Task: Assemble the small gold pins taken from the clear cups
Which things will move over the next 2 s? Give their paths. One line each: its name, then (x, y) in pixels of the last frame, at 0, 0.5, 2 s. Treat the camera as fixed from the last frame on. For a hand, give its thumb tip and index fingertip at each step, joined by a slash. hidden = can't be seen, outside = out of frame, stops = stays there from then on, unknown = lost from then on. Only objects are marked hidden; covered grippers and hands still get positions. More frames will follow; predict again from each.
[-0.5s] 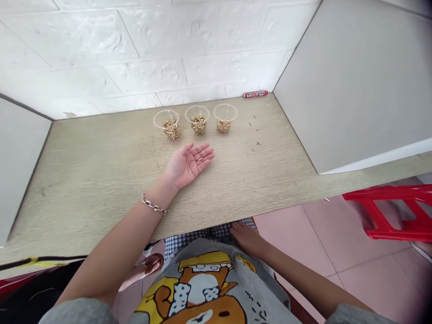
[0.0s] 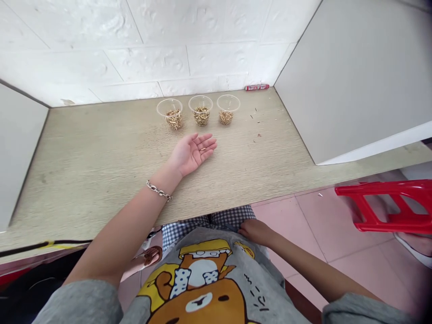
left hand: (198, 135)/(211, 136) (199, 135)/(211, 136) (202, 150)/(212, 142)
right hand: (239, 230)/(244, 236) (234, 230)/(241, 231) (253, 220)/(234, 209)

